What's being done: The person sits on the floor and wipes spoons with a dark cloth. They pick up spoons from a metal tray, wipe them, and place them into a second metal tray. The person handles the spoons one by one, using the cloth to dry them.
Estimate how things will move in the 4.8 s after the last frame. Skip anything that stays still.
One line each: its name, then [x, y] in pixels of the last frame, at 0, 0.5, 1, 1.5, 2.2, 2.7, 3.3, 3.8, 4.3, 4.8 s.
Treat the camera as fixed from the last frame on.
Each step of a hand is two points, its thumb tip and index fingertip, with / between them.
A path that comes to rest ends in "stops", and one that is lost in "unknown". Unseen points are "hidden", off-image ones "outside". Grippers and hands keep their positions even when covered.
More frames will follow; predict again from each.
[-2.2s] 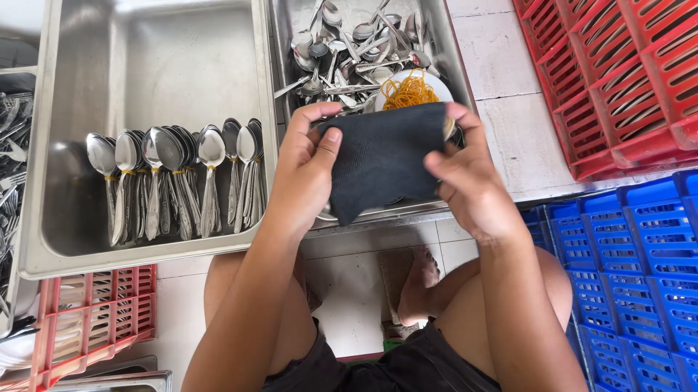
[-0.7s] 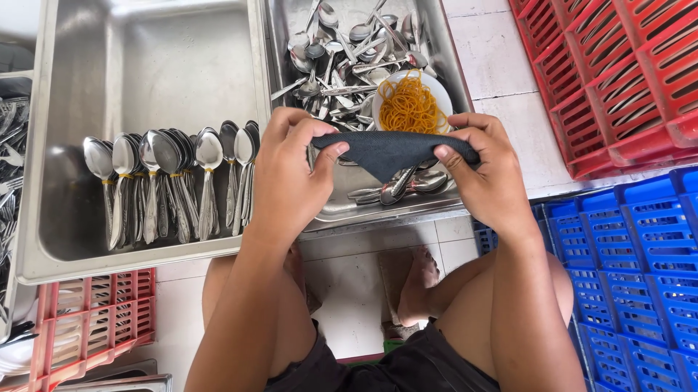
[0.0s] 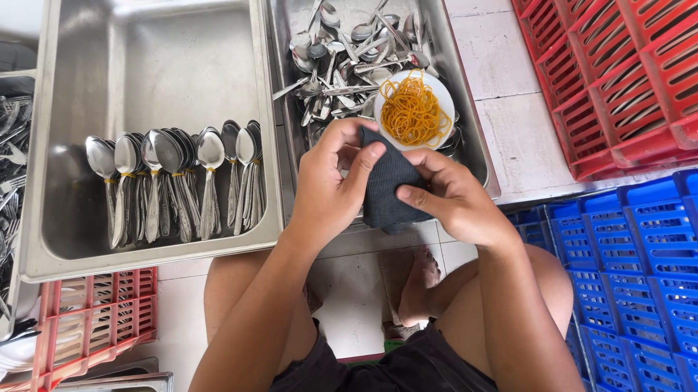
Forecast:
dark cloth: [389, 185] [406, 163] [411, 184] [426, 174] [421, 166] [420, 157] [403, 154] [406, 164] [394, 190] [385, 188]
steel spoon: hidden hidden hidden hidden [360, 137] [325, 138] [404, 118] [410, 130] [384, 159] [376, 131]
left hand: [376, 141]/[374, 124] [393, 163]/[380, 132] [389, 159]/[383, 138] [359, 152]/[354, 141] [351, 139]/[353, 153] [307, 159]/[313, 172] [366, 177]/[375, 186] [367, 158]/[375, 167] [370, 136]/[392, 135] [384, 138]/[395, 134]
right hand: [399, 192]/[386, 167] [421, 164]/[425, 120] [413, 167]/[406, 146] [433, 149]/[427, 140] [425, 154]/[437, 120] [422, 160]/[445, 116] [423, 151]/[427, 111] [408, 144]/[396, 128] [398, 161]/[379, 159] [388, 157]/[370, 156]

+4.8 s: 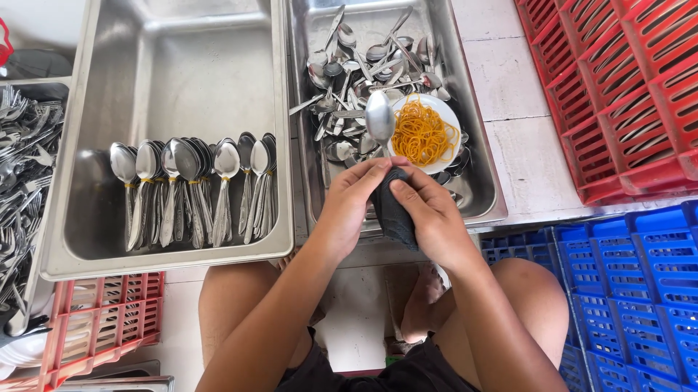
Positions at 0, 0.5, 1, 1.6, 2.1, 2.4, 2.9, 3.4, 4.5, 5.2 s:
dark cloth: [393, 207] [396, 201] [413, 185] [429, 170] [410, 162] [402, 168] [408, 165] [418, 154] [399, 170] [418, 158]
steel spoon: [386, 152] [341, 150] [404, 171] [418, 179] [397, 168] [393, 167] [380, 174] [377, 169] [397, 174] [420, 153]
left hand: [394, 160]/[404, 156] [344, 152]/[355, 158] [392, 189]/[408, 197] [399, 205]/[409, 215] [378, 198]/[391, 208] [376, 196]/[392, 202] [351, 199]/[367, 192] [347, 186]/[363, 186] [387, 191]/[396, 203] [377, 185]/[390, 182]
right hand: [396, 177]/[379, 175] [408, 178]/[398, 164] [411, 174]/[416, 134] [434, 157]/[436, 137] [401, 171]/[420, 123] [409, 155]/[404, 165] [402, 174]/[401, 140] [409, 156]/[422, 150] [431, 146]/[415, 173] [427, 143]/[414, 161]

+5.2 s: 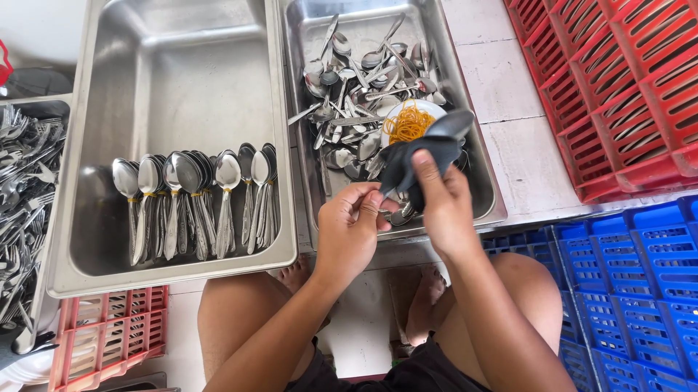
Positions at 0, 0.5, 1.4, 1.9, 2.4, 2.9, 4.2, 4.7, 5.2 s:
dark cloth: [414, 166] [382, 204] [326, 213] [341, 189] [375, 166] [411, 186] [463, 178] [433, 175] [361, 208]
steel spoon: [417, 161] [380, 168] [212, 152] [243, 195] [250, 192] [254, 198] stops
steel spoon: hidden hidden hidden hidden hidden hidden [402, 214] [358, 178] [352, 181]
left hand: [375, 194]/[389, 190] [367, 170]/[383, 165] [207, 144]/[227, 141] [252, 194]/[246, 198] [254, 181]/[242, 189] [367, 206]/[355, 188] [386, 220]/[381, 219] [349, 174]/[347, 176] [341, 151]/[342, 152]
right hand: [423, 151]/[411, 169] [377, 189]/[374, 215] [319, 208]/[316, 211] [358, 184]/[334, 159] [393, 164]/[378, 148] [430, 180]/[410, 167] [481, 175]/[459, 162] [446, 176]/[443, 149] [359, 195]/[360, 187]

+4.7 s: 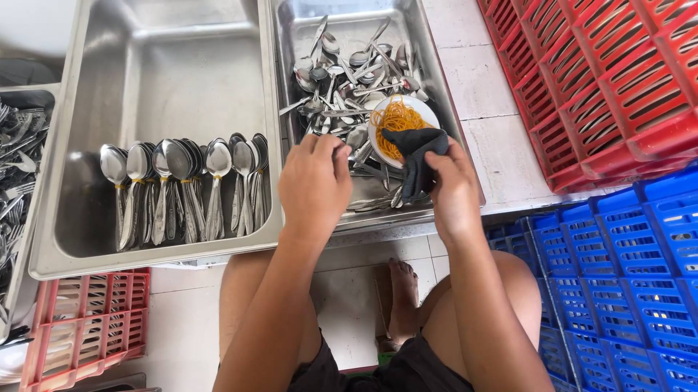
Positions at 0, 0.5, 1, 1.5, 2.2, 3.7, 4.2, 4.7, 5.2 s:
dark cloth: [418, 156] [351, 183] [362, 183] [398, 146] [416, 144] [403, 150] [419, 143] [398, 171] [382, 175]
steel spoon: [349, 155] [343, 155] [357, 140] [349, 134] [403, 170] [392, 167] [419, 150] [403, 151] [372, 164]
left hand: [340, 150]/[339, 152] [334, 124]/[334, 125] [360, 145]/[366, 144] [353, 145]/[363, 143] [394, 175]/[403, 187] [383, 172]/[396, 184] [399, 182]/[410, 184] [376, 150]/[381, 136] [373, 155]/[382, 154]
right hand: [430, 155]/[427, 132] [350, 170]/[350, 164] [364, 161]/[351, 169] [414, 134]/[398, 130] [422, 129]/[426, 145] [409, 139]/[407, 146] [433, 124]/[419, 145] [401, 147]/[396, 160] [378, 167]/[374, 183]

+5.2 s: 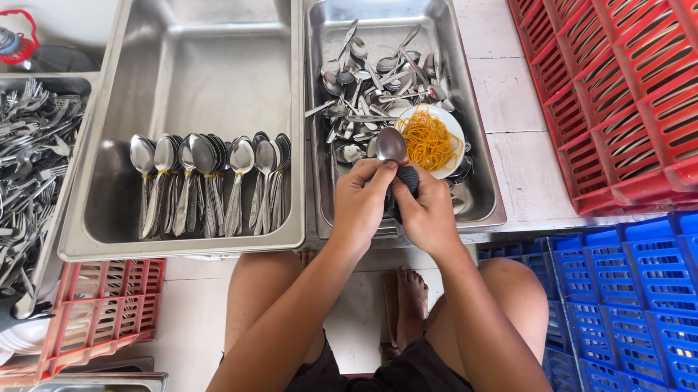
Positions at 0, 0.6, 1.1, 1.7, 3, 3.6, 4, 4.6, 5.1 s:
dark cloth: [404, 185] [382, 189] [314, 223] [341, 153] [361, 119] [347, 126] [323, 126] [335, 126] [348, 138]
steel spoon: [394, 174] [372, 144] [289, 126] [334, 174] [345, 149] [334, 155] [318, 156] [326, 155] [337, 145]
left hand: [396, 165]/[405, 165] [373, 150]/[381, 149] [284, 128]/[295, 123] [316, 173]/[327, 168] [324, 150]/[331, 157] [310, 157]/[320, 165] [290, 162]/[304, 171] [298, 159]/[311, 170] [309, 143]/[322, 147]
right hand: [400, 177]/[394, 193] [376, 176]/[370, 197] [311, 206]/[318, 215] [336, 147]/[344, 132] [366, 121]/[372, 102] [342, 134]/[350, 122] [321, 131]/[327, 117] [340, 121]/[340, 107] [361, 116]/[345, 118]

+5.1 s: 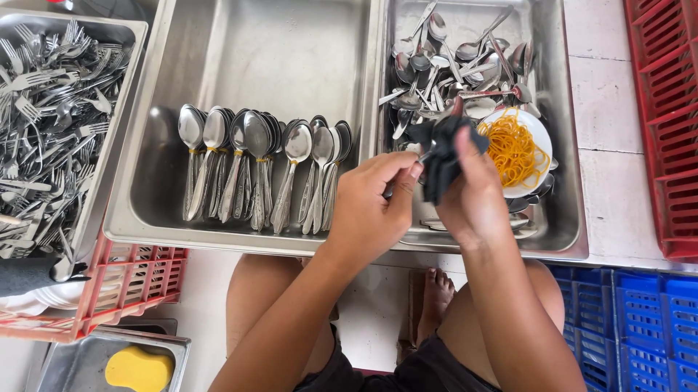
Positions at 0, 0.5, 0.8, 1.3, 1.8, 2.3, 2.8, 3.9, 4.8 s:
dark cloth: [443, 152] [453, 137] [427, 150] [426, 149] [424, 155] [456, 151] [538, 182] [554, 187] [510, 181]
steel spoon: [423, 157] [416, 156] [400, 147] [319, 161] [319, 171] stops
steel spoon: hidden hidden hidden hidden hidden hidden hidden [474, 191] [520, 162]
left hand: [409, 161]/[425, 169] [403, 164]/[407, 159] [392, 159]/[399, 161] [321, 175]/[316, 176] [327, 173]/[310, 181] [416, 165]/[416, 140] [456, 206]/[455, 197] [457, 182]/[453, 198] [482, 202]/[483, 206]
right hand: [468, 130]/[441, 127] [448, 122]/[440, 126] [412, 149]/[417, 156] [446, 135]/[433, 136] [446, 140]/[426, 136] [489, 139]/[464, 137] [568, 186]/[557, 175] [585, 189]/[570, 173] [532, 159]/[515, 167]

